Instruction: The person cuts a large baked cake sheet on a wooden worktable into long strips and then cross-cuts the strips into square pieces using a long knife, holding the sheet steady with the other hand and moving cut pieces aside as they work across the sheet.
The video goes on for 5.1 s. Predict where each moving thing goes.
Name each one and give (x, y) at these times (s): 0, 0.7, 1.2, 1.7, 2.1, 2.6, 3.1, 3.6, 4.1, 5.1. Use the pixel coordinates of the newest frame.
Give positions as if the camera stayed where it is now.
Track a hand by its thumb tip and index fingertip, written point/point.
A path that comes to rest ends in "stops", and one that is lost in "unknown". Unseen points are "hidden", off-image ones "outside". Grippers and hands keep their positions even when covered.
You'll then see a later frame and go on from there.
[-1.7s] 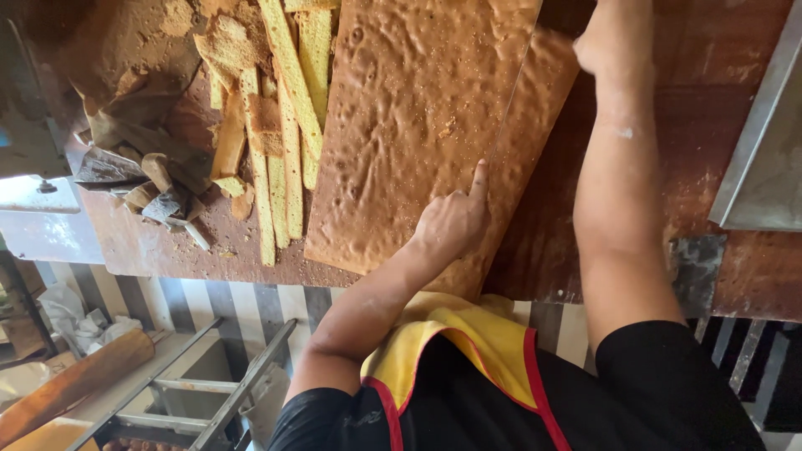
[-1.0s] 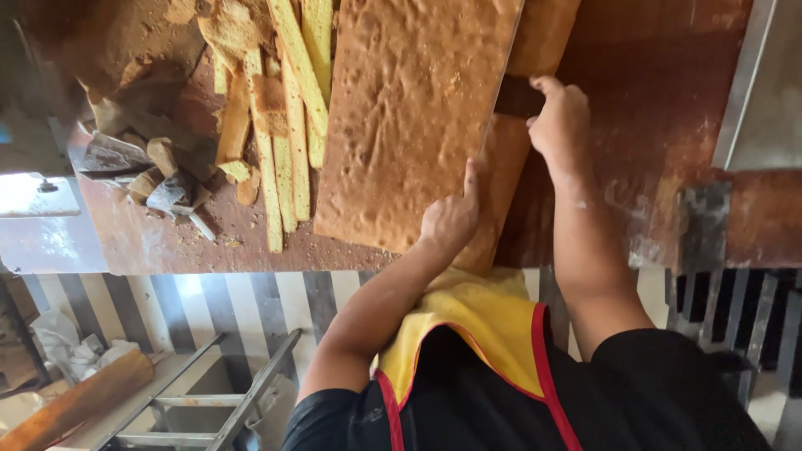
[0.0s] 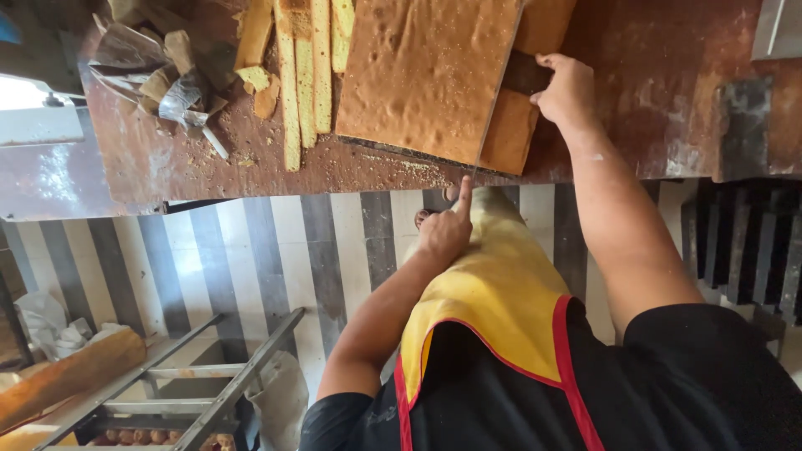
long knife with black handle: (491, 115) (470, 2) outside outside outside (473, 5) outside (477, 51) (465, 46) (431, 29)
small dark rectangular block: (526, 74) outside outside outside outside outside outside outside (485, 68) outside
left hand: (462, 221)/(460, 178) (455, 109)/(443, 68) (459, 79)/(447, 39) (466, 100)/(464, 48) (482, 85)/(458, 52) (469, 101)/(446, 62) (459, 99)/(462, 43) (441, 151)/(447, 105) (441, 141)/(442, 94) (431, 161)/(418, 124)
right hand: (535, 94)/(540, 55) outside unknown

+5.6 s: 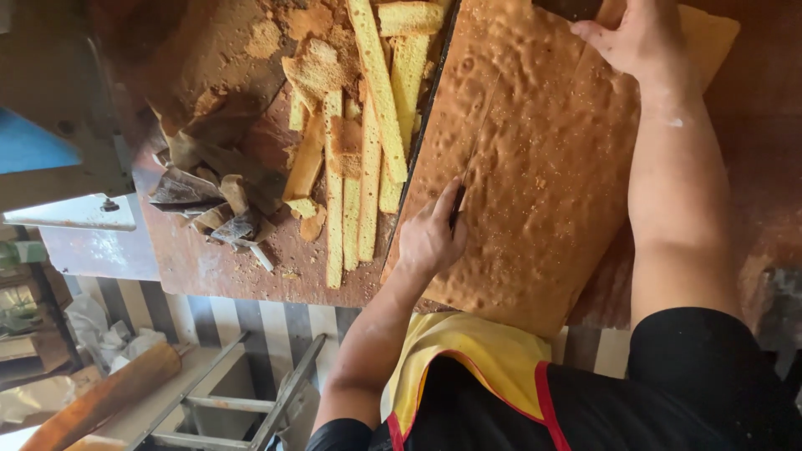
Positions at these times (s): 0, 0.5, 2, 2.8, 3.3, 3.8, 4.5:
long knife with black handle: (480, 135) (488, 108) (464, 167) (450, 209) (456, 201) (399, 312) (587, 133)
small dark rectangular block: (568, 8) hidden (485, 182) (486, 176) (466, 238) (510, 213) (717, 223)
left hand: (460, 215)/(452, 177) (455, 206)/(456, 162) (431, 254)/(439, 210) (422, 281)/(426, 245) (429, 273)/(433, 237) (390, 371)/(387, 347) (572, 191)/(568, 144)
right hand: (576, 25)/(597, 10) (576, 29)/(613, 7) (496, 207)/(502, 176) (493, 201)/(499, 173) (469, 259)/(477, 231) (514, 236)/(532, 219) outside

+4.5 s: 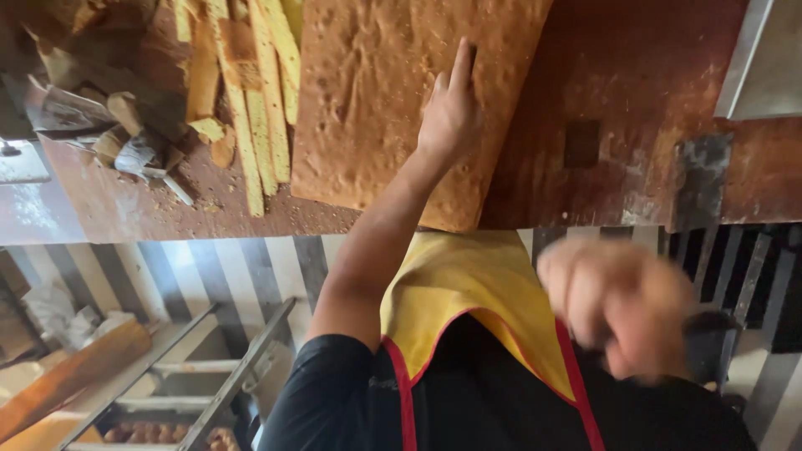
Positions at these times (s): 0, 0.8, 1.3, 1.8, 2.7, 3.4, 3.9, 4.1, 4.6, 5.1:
long knife with black handle: (474, 28) hidden hidden (447, 112) outside (432, 95) (418, 164) (376, 330) (386, 12) outside
left hand: (470, 95)/(456, 41) (501, 62)/outside (502, 42)/(493, 24) (441, 201)/(428, 154) (456, 39)/outside outside (418, 246)/(400, 205) (384, 380)/(378, 354) (392, 110)/(369, 68) outside
right hand: (619, 343)/(620, 330) outside/(770, 321) (547, 211)/(553, 227) (440, 200)/(469, 132) (449, 208)/(451, 140) (443, 197)/(445, 135) (426, 177)/(449, 101) (435, 167)/(457, 91) (415, 167)/(417, 97) (411, 181)/(416, 117)

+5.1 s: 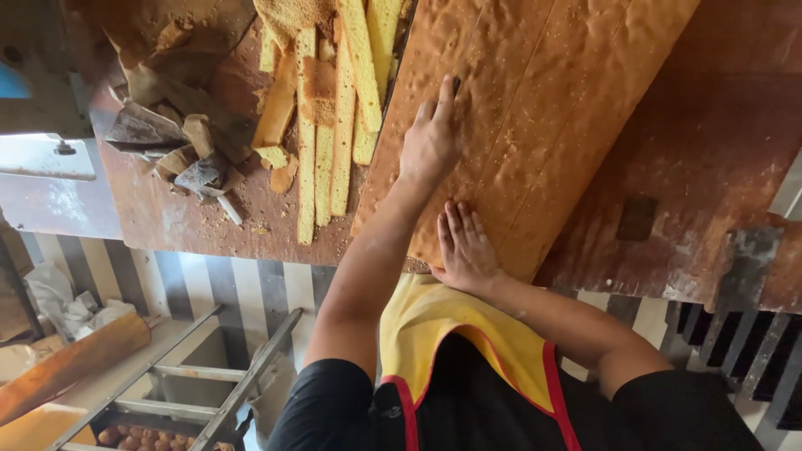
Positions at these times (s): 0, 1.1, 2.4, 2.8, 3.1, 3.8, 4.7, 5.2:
long knife with black handle: (467, 50) (347, 417) (518, 70) (515, 49) (501, 90) (476, 167) (470, 174) (458, 182)
left hand: (458, 117)/(442, 72) outside/(342, 434) (490, 160)/(485, 106) (508, 99)/(498, 44) (495, 144)/(479, 96) (459, 243)/(448, 203) (453, 252)/(442, 217) (445, 256)/(437, 234)
right hand: (433, 268)/(445, 212) (437, 239)/(477, 182) (443, 262)/(459, 202) (439, 253)/(472, 199) (443, 250)/(482, 192) (471, 210)/(499, 160) (463, 214)/(497, 145) (454, 217)/(484, 146)

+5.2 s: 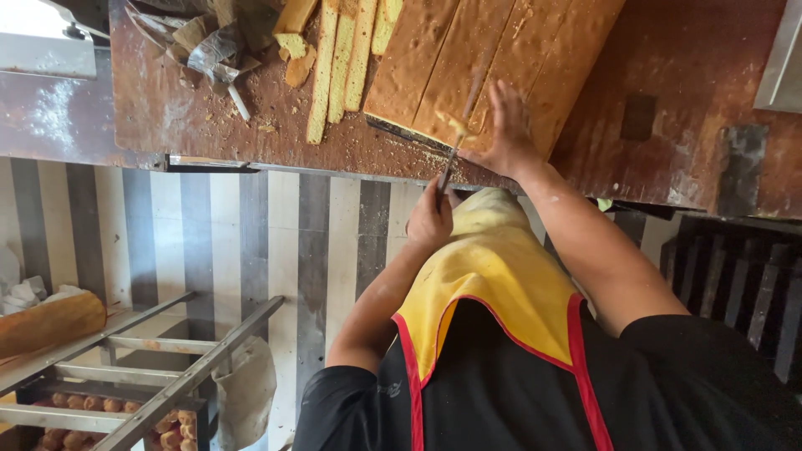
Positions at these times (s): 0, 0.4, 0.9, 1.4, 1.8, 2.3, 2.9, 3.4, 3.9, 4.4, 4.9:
long knife with black handle: (466, 115) (347, 64) (304, 56) (311, 62) (311, 62) (311, 59) (371, 63) (450, 59) (434, 65) (437, 66) (439, 59)
small dark rectangular block: (638, 116) (638, 116) (638, 116) (638, 116) (638, 116) (655, 157) (661, 176) (637, 106) (490, 73) (477, 66) (471, 73)
large golden-brown cake sheet: (493, 65) (493, 65) (493, 65) (516, 83) (520, 81) (567, 38) stops
left hand: (446, 197)/(439, 174) (382, 154)/(374, 143) (335, 142)/(307, 131) (403, 135)/(383, 105) (396, 129)/(386, 104) (343, 183)/(318, 152) (376, 175)/(368, 160) (414, 154)/(403, 127) (411, 159)/(404, 136) (413, 161)/(406, 128) (419, 159)/(408, 124)
right hand: (458, 158)/(493, 85) (462, 149)/(481, 94) (579, 156)/(605, 144) (553, 181)/(559, 165) (586, 164)/(588, 158) (618, 161)/(656, 155) (617, 178)/(660, 180) (573, 119)/(617, 91) (481, 99)/(490, 66) (480, 103)/(481, 68) (480, 104)/(481, 66)

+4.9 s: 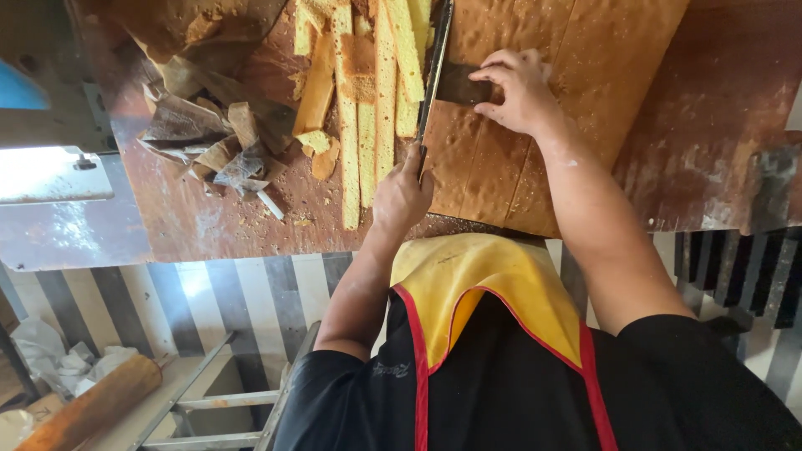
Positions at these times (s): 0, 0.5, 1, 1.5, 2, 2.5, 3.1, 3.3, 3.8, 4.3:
long knife with black handle: (434, 78) (432, 77) (433, 61) (431, 75) (448, 66) (449, 61) (410, 87) (415, 88) (416, 108) (416, 103)
small dark rectangular block: (465, 85) (450, 88) (447, 98) (494, 118) (537, 122) (535, 130) (472, 135) (464, 123) (452, 120) (443, 122)
left hand: (428, 172)/(413, 141) (428, 166)/(417, 139) (433, 146)/(421, 128) (431, 154)/(423, 138) (439, 152)/(429, 133) (437, 150)/(426, 124) (409, 167)/(403, 138) (409, 176)/(399, 143) (408, 192)/(395, 157) (409, 196)/(394, 160)
right hand: (477, 113)/(473, 79) (480, 114)/(476, 79) (474, 122)/(472, 87) (463, 134)/(459, 112) (476, 130)/(476, 97) (473, 132)/(471, 100) (450, 149)/(444, 124) (451, 148)/(445, 120) (453, 150)/(450, 122) (454, 151)/(452, 125)

